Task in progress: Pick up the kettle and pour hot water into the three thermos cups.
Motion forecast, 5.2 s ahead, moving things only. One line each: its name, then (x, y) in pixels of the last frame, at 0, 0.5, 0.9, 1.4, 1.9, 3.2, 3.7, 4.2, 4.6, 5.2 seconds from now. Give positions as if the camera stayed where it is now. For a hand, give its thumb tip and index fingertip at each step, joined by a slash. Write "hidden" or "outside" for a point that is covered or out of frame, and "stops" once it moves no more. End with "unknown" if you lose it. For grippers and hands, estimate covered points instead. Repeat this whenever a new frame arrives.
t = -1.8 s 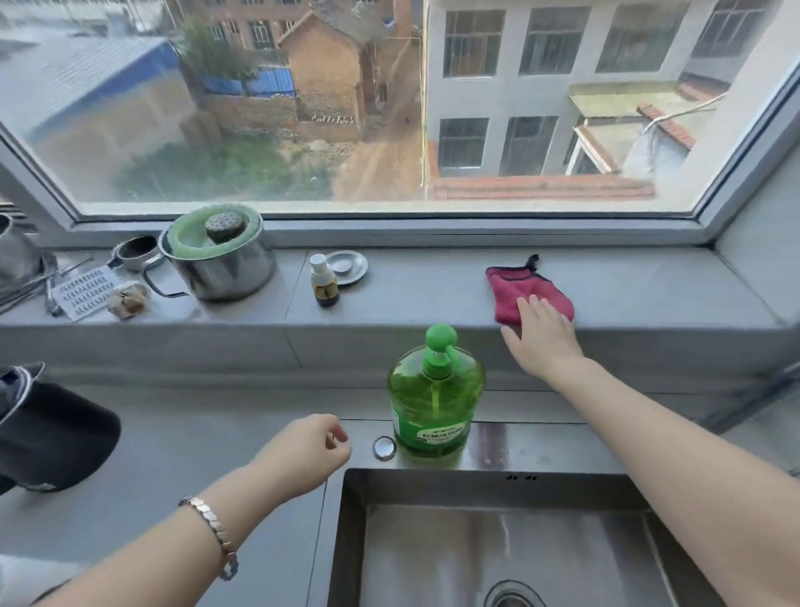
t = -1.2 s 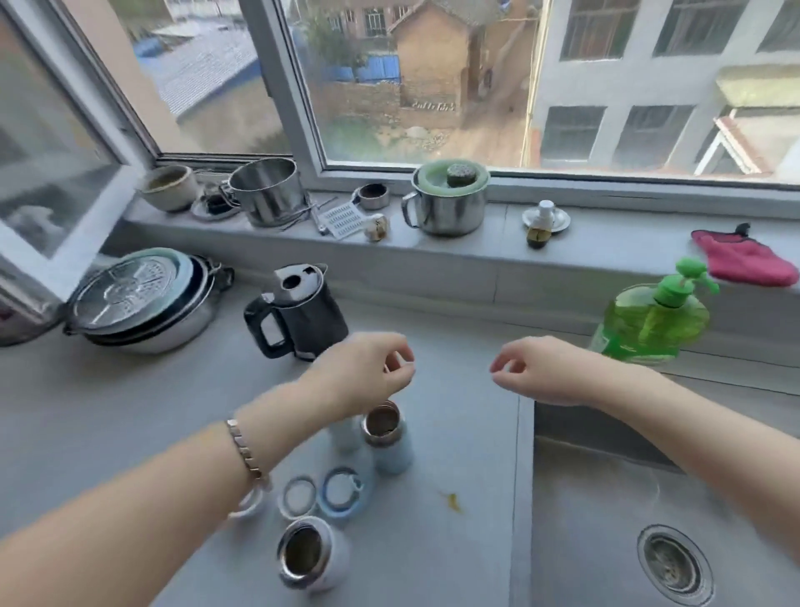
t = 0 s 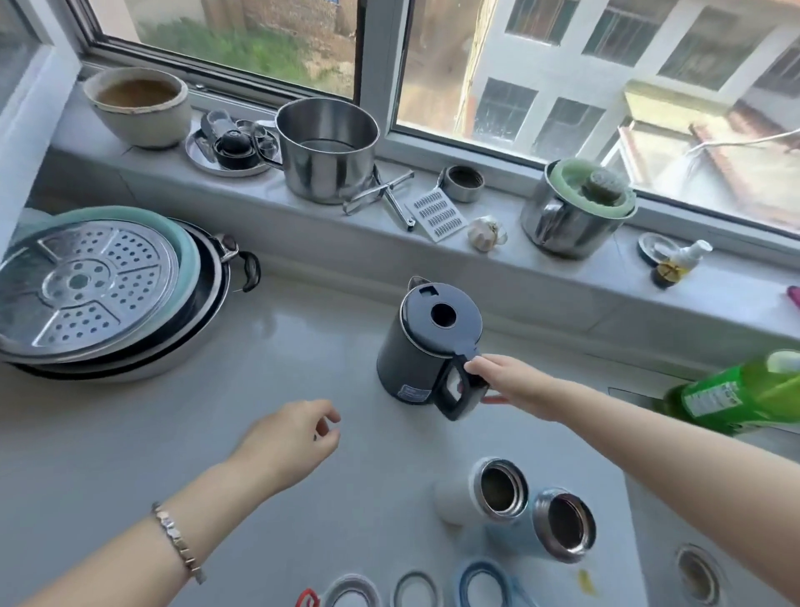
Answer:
black electric kettle: (431, 347) (452, 363) (537, 370) (699, 529) outside outside outside outside outside outside
light blue thermos cup: (548, 524) (548, 524) (548, 524) (548, 524) (541, 499) (611, 591) (601, 596) (605, 606) stops
left hand: (337, 418)/(340, 409) (403, 413)/(408, 412) (464, 439)/(480, 443) (636, 593)/(631, 570) (597, 570)/(581, 508) outside/(649, 577) outside/(629, 579) outside/(630, 584) outside/(632, 585) outside/(627, 581)
right hand: (463, 366)/(450, 374) (486, 353)/(496, 387) (588, 367)/(601, 407) outside outside outside outside outside outside outside

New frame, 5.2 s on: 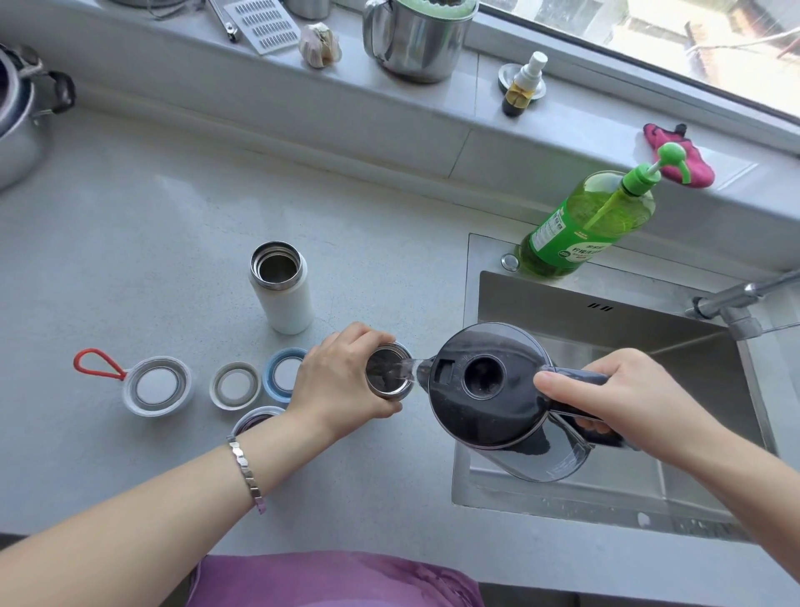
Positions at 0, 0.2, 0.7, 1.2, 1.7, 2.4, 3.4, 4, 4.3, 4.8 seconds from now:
black electric kettle: (502, 399) (503, 400) (503, 398) (500, 395) (500, 393) (487, 388) (448, 421) (448, 426) (457, 423) (546, 441)
light blue thermos cup: (389, 373) (388, 373) (387, 370) (383, 365) (383, 367) (381, 358) (358, 332) stops
tall white thermos cup: (282, 288) (282, 288) (282, 288) (282, 288) (282, 288) (282, 288) (282, 288) (272, 283) (300, 352) (395, 417)
left hand: (400, 405)/(393, 343) (398, 405)/(392, 344) (400, 401)/(391, 343) (397, 395)/(386, 339) (397, 398)/(387, 341) (396, 385)/(385, 330) (291, 286)/(252, 227) (304, 299)/(269, 243) (338, 379)/(305, 308) (414, 453)/(401, 377)
right hand: (532, 383)/(607, 406) (530, 381)/(616, 409) (526, 376)/(621, 409) (518, 369)/(606, 406) (516, 371)/(593, 398) (507, 384)/(574, 414) (493, 447)/(506, 476) (468, 482)/(490, 399) (484, 460)/(517, 388) (572, 493)/(600, 381)

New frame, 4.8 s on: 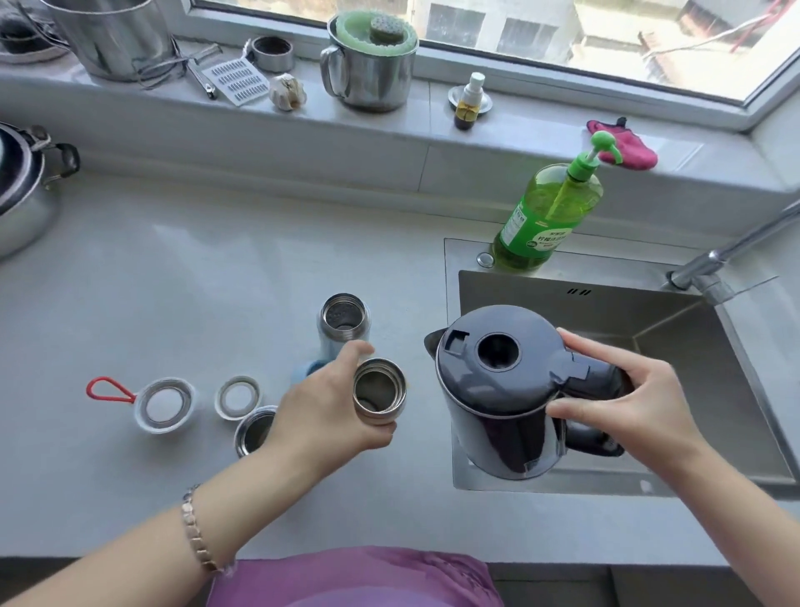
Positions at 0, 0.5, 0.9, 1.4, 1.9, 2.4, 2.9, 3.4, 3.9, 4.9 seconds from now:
black electric kettle: (506, 388) (496, 397) (495, 405) (501, 414) (507, 412) (508, 418) (513, 416) (516, 416) (517, 417) (527, 419)
tall white thermos cup: (378, 393) (393, 386) (389, 387) (391, 391) (394, 394) (394, 396) stops
left hand: (397, 422)/(379, 357) (408, 409)/(391, 365) (403, 408)/(388, 361) (407, 414)/(391, 364) (408, 417)/(394, 368) (409, 417)/(396, 370) (409, 418)/(395, 372) (410, 422)/(398, 376) stops
right hand: (531, 427)/(547, 331) (558, 450)/(526, 327) (521, 431)/(507, 348) (522, 438)/(503, 354) (525, 441)/(500, 345) (519, 452)/(492, 345) (522, 445)/(487, 343) (518, 435)/(486, 345) (516, 433)/(483, 345) (518, 434)/(481, 338)

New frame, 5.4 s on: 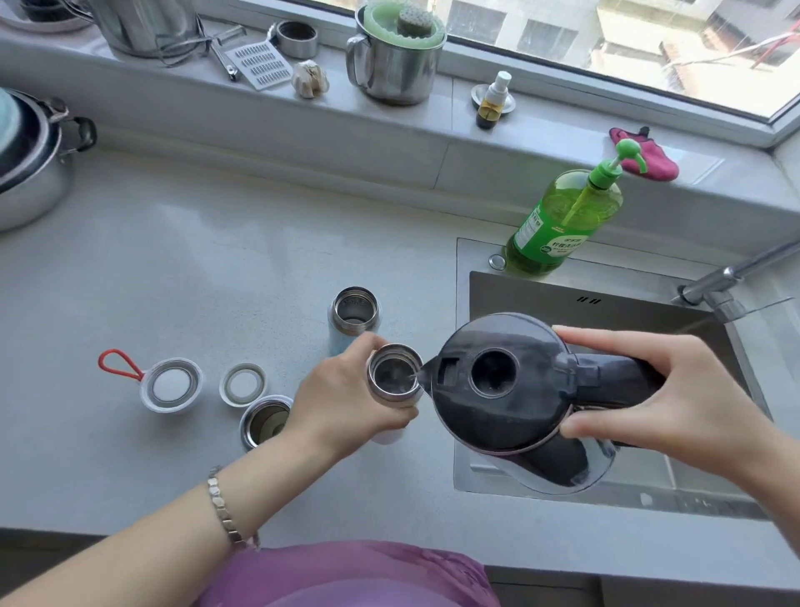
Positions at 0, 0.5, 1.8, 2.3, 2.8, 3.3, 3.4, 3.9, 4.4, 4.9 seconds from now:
black electric kettle: (518, 398) (483, 355) (418, 412) (425, 451) (465, 449) (484, 450) (486, 451) (497, 459) stops
tall white thermos cup: (394, 384) (263, 271) (279, 281) stops
short wide white thermos cup: (266, 423) (266, 423) (271, 428) (344, 436) (354, 435) (364, 437) (366, 439) (371, 440) (373, 443) (379, 444)
left hand: (421, 410)/(398, 361) (293, 284)/(260, 231) (292, 465)/(270, 395) (368, 466)/(352, 404) (370, 469)/(364, 401) (378, 469)/(370, 404) (380, 469)/(373, 405) (387, 470)/(380, 406) (390, 473)/(381, 407) (394, 473)/(387, 409)
right hand: (568, 467)/(542, 331) (534, 408)/(524, 300) (469, 471)/(450, 360) (446, 501)/(401, 389) (433, 471)/(417, 369) (438, 469)/(426, 368) (439, 469)/(428, 369) (438, 474)/(427, 371) (433, 471)/(424, 367) (424, 466)/(417, 366)

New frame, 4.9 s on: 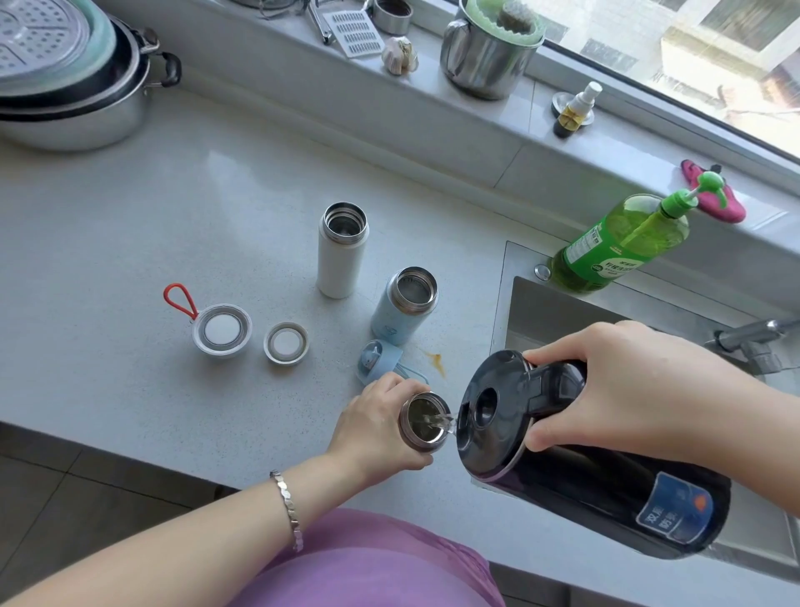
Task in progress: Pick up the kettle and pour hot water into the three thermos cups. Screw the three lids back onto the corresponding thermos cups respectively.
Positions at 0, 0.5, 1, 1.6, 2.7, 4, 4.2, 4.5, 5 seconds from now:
black electric kettle: (584, 452) (583, 451) (518, 431) (551, 385) (291, 115) (302, 143) stops
short wide white thermos cup: (424, 423) (425, 423) (403, 410) (343, 399) hidden (337, 395) (337, 395) (317, 402) (323, 406)
white domed lid with red loop: (222, 330) (222, 330) (222, 330) (222, 330) (222, 330) (414, 420) (387, 379) (357, 398) (354, 405)
left hand: (432, 454)/(433, 392) (435, 455)/(434, 392) (418, 449)/(415, 384) (354, 432)/(346, 373) (245, 248)/(245, 239) (318, 453)/(331, 343) (322, 438)/(323, 357) (343, 435)/(342, 365) (333, 434)/(340, 368)
right hand: (508, 446)/(496, 353) (497, 438)/(491, 344) (540, 482)/(527, 381) (561, 397)/(607, 335) (304, 115)/(334, 94) (406, 411)/(407, 366) (362, 377)/(387, 333) (327, 420)/(332, 347) (313, 422)/(335, 355)

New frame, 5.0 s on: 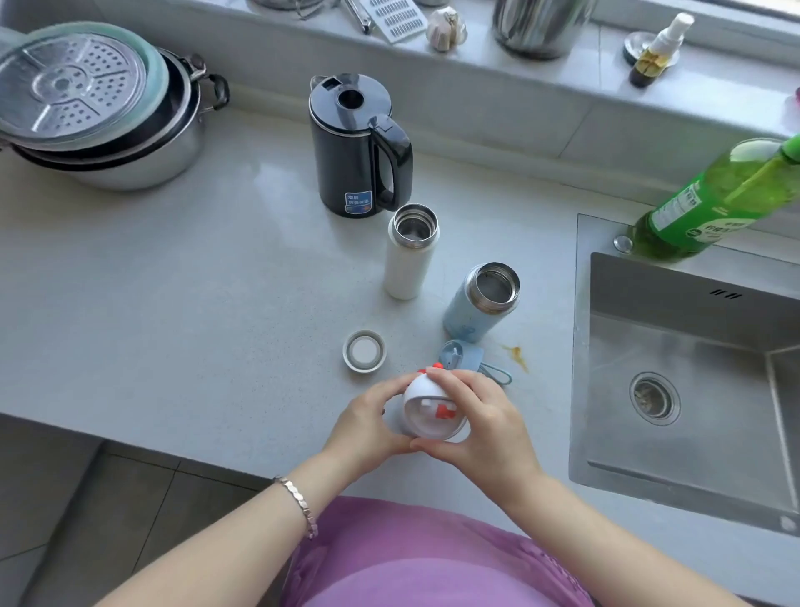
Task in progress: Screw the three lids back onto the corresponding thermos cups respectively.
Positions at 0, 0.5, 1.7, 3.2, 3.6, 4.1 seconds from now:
short wide white thermos cup: (419, 419) (435, 428) (513, 410) (462, 427) (421, 425) (394, 393)
white domed lid with red loop: (435, 405) (427, 409) (449, 370) (416, 398) (404, 405) (397, 391)
left hand: (426, 442)/(427, 377) (446, 453)/(447, 363) (485, 417)/(523, 332) (423, 464)/(471, 382) (413, 450)/(440, 375) (404, 419)/(408, 356)
right hand: (413, 438)/(424, 367) (423, 457)/(443, 387) (461, 430)/(475, 352) (413, 453)/(417, 387) (381, 445)/(390, 380) (474, 383)/(477, 362)

